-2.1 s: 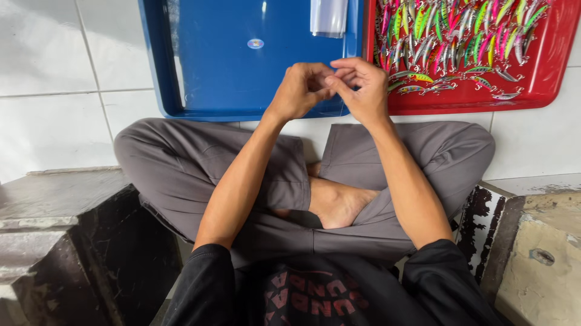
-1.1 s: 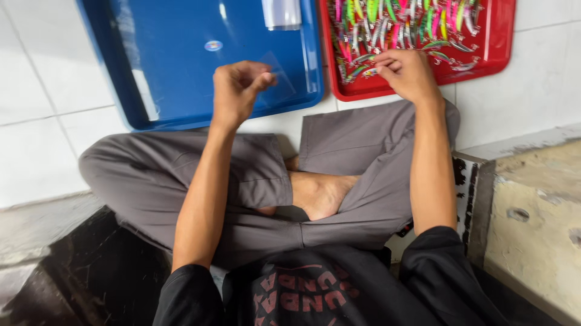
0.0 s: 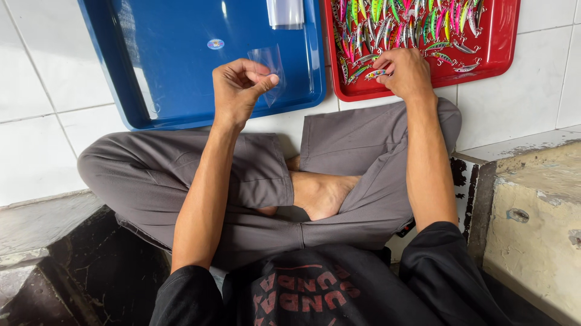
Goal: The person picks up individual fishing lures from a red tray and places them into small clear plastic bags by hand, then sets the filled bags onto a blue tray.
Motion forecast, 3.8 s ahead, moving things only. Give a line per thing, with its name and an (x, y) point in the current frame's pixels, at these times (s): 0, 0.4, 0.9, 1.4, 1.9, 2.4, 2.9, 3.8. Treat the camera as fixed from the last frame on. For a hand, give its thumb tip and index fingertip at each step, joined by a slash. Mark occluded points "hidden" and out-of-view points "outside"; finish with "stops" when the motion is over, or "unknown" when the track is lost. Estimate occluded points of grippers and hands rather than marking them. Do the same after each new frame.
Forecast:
small clear plastic bag: (268, 72) (279, 73) (293, 89) (302, 90) (297, 92) (299, 93) (300, 94) (307, 104)
multicolored fishing lure: (376, 73) (377, 76) (382, 58) (329, 84) (317, 85) (309, 89) (314, 84) (306, 94)
left hand: (279, 77)/(268, 73) (281, 77)/(273, 73) (303, 93)/(295, 89) (301, 93)/(295, 87) (300, 95)/(297, 89) (299, 96)/(297, 90) (300, 99)/(303, 92) (312, 109)/(313, 99)
right hand: (375, 80)/(376, 66) (370, 83)/(372, 74) (382, 52)/(392, 40) (336, 84)/(349, 68) (326, 84)/(339, 72) (316, 86)/(327, 77) (319, 81)/(325, 73) (313, 74)/(303, 75)

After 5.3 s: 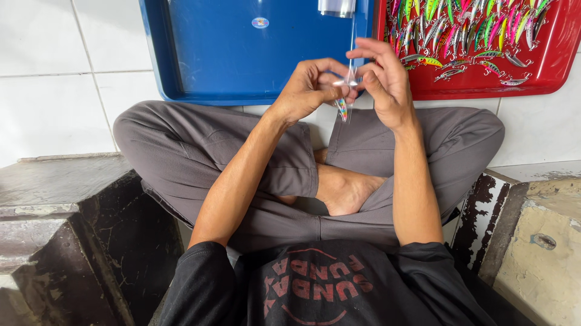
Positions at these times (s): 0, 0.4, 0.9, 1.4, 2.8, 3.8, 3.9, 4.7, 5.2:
small clear plastic bag: (345, 95) (327, 67) (334, 60) (330, 63) (335, 72) (301, 46) (279, 18) outside outside
multicolored fishing lure: (341, 107) (335, 71) (331, 68) (333, 74) (335, 82) (299, 59) (288, 36) outside outside
left hand: (350, 91)/(353, 79) (339, 63)/(333, 48) (340, 70)/(329, 47) (337, 65)/(334, 58) (340, 70)/(334, 63) (281, 36)/(281, 27) (242, 24)/outside (263, 35)/(264, 34) (292, 33)/(289, 35)
right hand: (368, 74)/(358, 42) (330, 93)/(339, 60) (335, 79)/(341, 86) (349, 69)/(342, 76) (345, 68)/(347, 67) (307, 54)/(312, 48) (286, 23)/(292, 19) outside (326, 33)/outside

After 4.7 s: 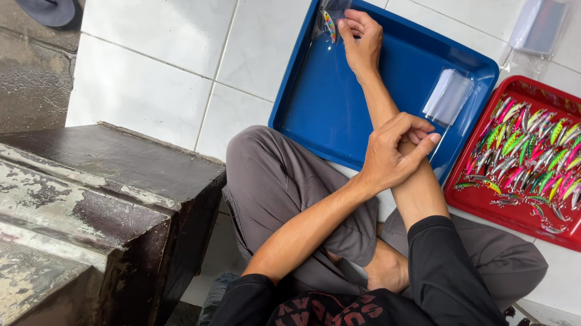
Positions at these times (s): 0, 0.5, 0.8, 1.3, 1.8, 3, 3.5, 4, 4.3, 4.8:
small clear plastic bag: (330, 22) (341, 28) stops
small clear plastic bag: hidden hidden hidden (452, 102) (445, 181) (444, 173) (449, 181) (446, 177) (441, 181) (432, 161)
green and silver fishing lure: (466, 186) (466, 186) (466, 186) (466, 186) (466, 186) (470, 188) (484, 192) (508, 183) (515, 182) (511, 176)
left hand: (437, 136)/(432, 133) (450, 139)/(443, 138) (451, 148)/(445, 148) (455, 152)/(446, 152) (441, 195)/(445, 187) (439, 181)/(445, 166) (442, 189)/(440, 174) (448, 180)/(453, 172) (440, 181)/(447, 178) (424, 157)/(435, 155)
right hand: (340, 21)/(344, 10) (430, 129)/(453, 101) (440, 112)/(440, 110) (439, 119)/(443, 121) (453, 180)/(451, 172) (466, 191)/(469, 185) (480, 201)/(487, 193) (507, 182)/(518, 175) (523, 183)/(523, 178) (519, 177)/(519, 172)

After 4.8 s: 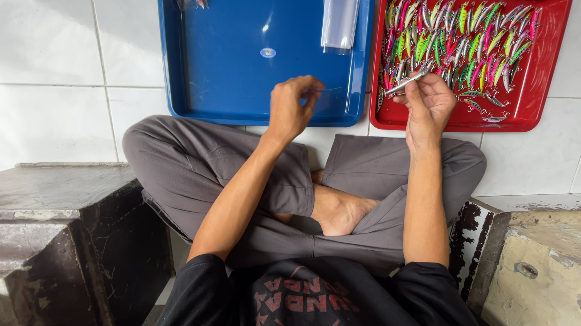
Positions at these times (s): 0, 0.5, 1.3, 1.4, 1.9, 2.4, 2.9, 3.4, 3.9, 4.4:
small clear plastic bag: (325, 94) (338, 105) (342, 105) (344, 105) (343, 104) (346, 106) (349, 107) (351, 104) (352, 103) (356, 104)
green and silver fishing lure: (407, 82) (407, 84) (393, 92) (384, 95) (363, 97) (364, 94) (367, 92) (371, 90) (370, 91) (375, 90)
left hand: (318, 93)/(324, 87) (336, 109)/(341, 102) (335, 113)/(334, 106) (335, 112)/(335, 105) (336, 112)/(338, 104) (334, 107)/(342, 103) (342, 101)/(346, 95) (341, 99)/(348, 90) (334, 99)/(347, 99) (343, 110)/(355, 97)
right hand: (411, 80)/(413, 76) (411, 83)/(417, 76) (393, 95)/(400, 87) (386, 97)/(393, 88) (367, 95)/(373, 88) (366, 92)/(371, 87) (369, 91)/(375, 84) (374, 88)/(378, 82) (374, 87)/(376, 81) (378, 86)/(381, 80)

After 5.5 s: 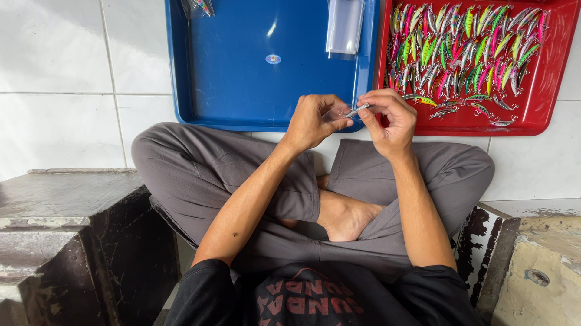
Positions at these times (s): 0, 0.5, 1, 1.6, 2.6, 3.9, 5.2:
small clear plastic bag: (343, 114) (340, 114) (348, 128) (348, 136) (344, 129) (337, 98) (333, 109)
green and silver fishing lure: (357, 110) (343, 116) (349, 126) (348, 134) (344, 128) (344, 99) (331, 122)
left hand: (352, 122)/(348, 113) (352, 126)/(348, 117) (346, 140)/(361, 120) (341, 144)/(359, 109) (336, 109)/(347, 90) (335, 96)/(311, 68) (342, 109)/(333, 94)
right hand: (360, 106)/(363, 99) (353, 106)/(349, 104) (359, 107)/(354, 103) (352, 120)/(349, 115) (348, 124)/(342, 102) (354, 99)/(346, 104) (339, 124)/(345, 99)

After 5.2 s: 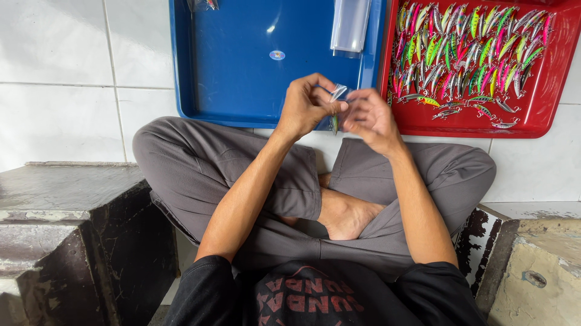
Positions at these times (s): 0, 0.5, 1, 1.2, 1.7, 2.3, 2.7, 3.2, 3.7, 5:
small clear plastic bag: (337, 107) (342, 89) (346, 92) (348, 95) (343, 93) (347, 95) (344, 91) (345, 99) (344, 105) (345, 107)
green and silver fishing lure: (335, 120) (349, 95) (355, 96) (354, 96) (357, 96) (352, 97) (351, 102) (344, 110) (347, 116) (350, 111)
left hand: (347, 108)/(338, 92) (340, 91)/(336, 85) (343, 103)/(338, 95) (342, 106)/(338, 95) (341, 103)/(335, 88) (338, 106)/(339, 91) (337, 94)/(330, 68) (346, 95)/(344, 98) (348, 99)/(349, 102) (348, 93)/(345, 85)
right hand: (343, 123)/(349, 97) (353, 102)/(355, 104) (373, 93)/(366, 101) (370, 94)/(365, 94) (355, 100)/(350, 94) (349, 103)/(341, 98) (342, 107)/(341, 102) (347, 104)/(351, 103) (346, 105)/(353, 100) (353, 97)/(357, 93)

